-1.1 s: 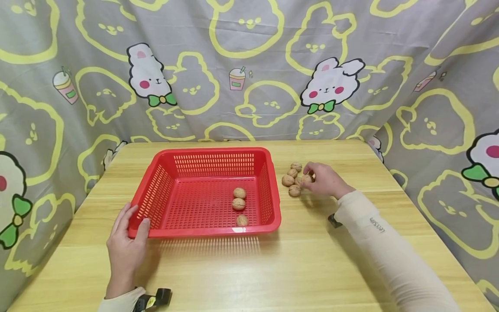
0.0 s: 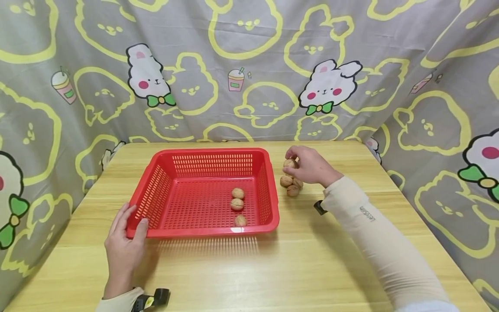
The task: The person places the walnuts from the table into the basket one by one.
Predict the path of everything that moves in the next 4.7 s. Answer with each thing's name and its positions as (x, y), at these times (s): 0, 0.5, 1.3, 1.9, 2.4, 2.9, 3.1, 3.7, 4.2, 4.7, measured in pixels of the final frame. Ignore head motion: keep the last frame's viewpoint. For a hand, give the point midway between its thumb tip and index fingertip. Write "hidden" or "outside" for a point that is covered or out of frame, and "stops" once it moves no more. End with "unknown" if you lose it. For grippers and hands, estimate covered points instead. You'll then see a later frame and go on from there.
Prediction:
walnut: (289, 165) (279, 161) (256, 160) (237, 164) (225, 178) (222, 199) (222, 207) (224, 213) (227, 219) (226, 222)
right hand: (286, 166) (276, 162) (252, 162) (231, 167) (219, 181) (218, 203) (217, 212) (220, 220) (219, 220) (212, 207)

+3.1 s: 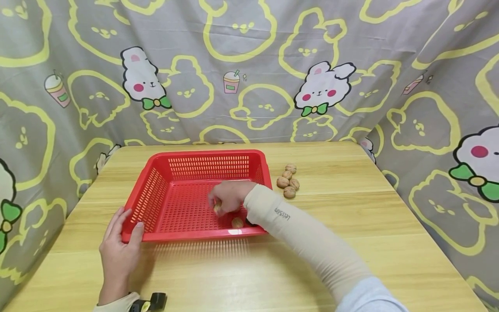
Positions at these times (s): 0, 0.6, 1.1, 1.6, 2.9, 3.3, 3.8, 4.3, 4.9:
walnut: (218, 209) (221, 215) (223, 220) stops
right hand: (214, 214) (217, 222) (216, 222) (209, 209) (263, 166) (282, 169) (292, 182) (292, 184) (293, 180)

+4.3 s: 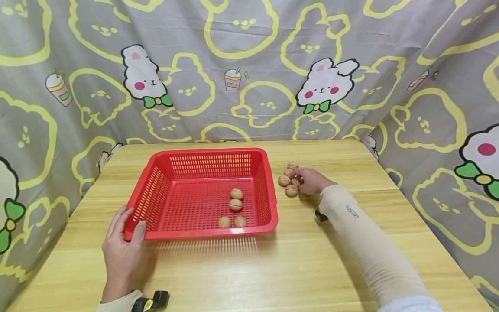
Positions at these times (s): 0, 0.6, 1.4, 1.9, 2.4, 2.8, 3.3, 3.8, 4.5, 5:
walnut: (296, 182) (297, 178) (292, 168) (287, 160) (278, 156) (269, 154) (253, 153) (237, 154) (219, 178) (220, 197)
right hand: (294, 183) (295, 178) (291, 170) (286, 162) (276, 157) (265, 156) (248, 156) (231, 157) (214, 181) (216, 202)

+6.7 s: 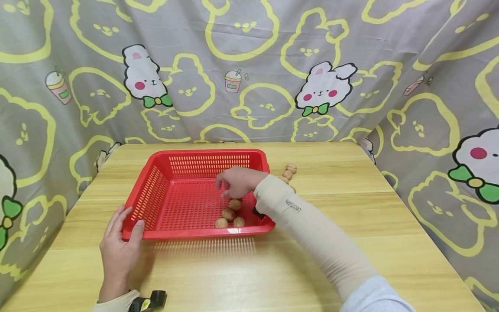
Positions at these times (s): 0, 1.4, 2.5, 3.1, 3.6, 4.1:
walnut: (290, 192) (290, 192) (290, 191) (289, 181) (285, 169) (273, 161)
right hand: (220, 195) (283, 168) (289, 192) (289, 182) (282, 171) (268, 162)

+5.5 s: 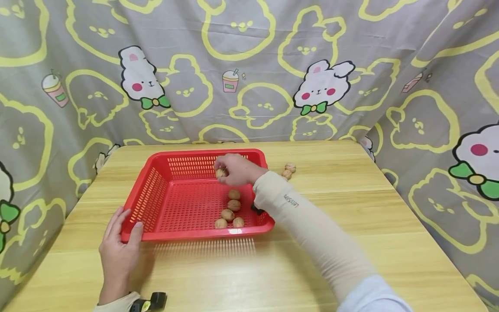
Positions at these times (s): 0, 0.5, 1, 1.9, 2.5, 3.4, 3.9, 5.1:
walnut: (221, 174) (216, 196) (218, 205) stops
walnut: (281, 181) (281, 181) (281, 181) (281, 181) (281, 181) (281, 181) (281, 182) (274, 157)
right hand: (217, 176) (210, 201) (214, 210) (213, 188) (244, 160) (279, 180) (280, 183) (268, 158)

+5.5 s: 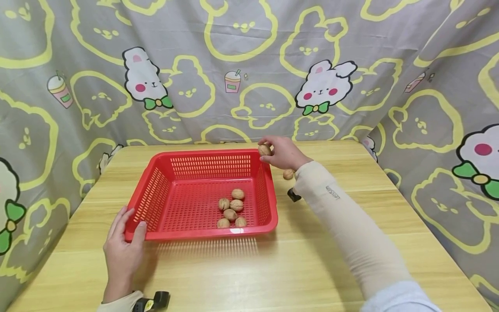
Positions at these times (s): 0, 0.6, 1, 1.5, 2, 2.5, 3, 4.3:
walnut: (264, 151) (239, 150) (224, 161) (220, 176) (222, 184) (223, 192) stops
right hand: (260, 152) (233, 149) (220, 162) (216, 179) unknown

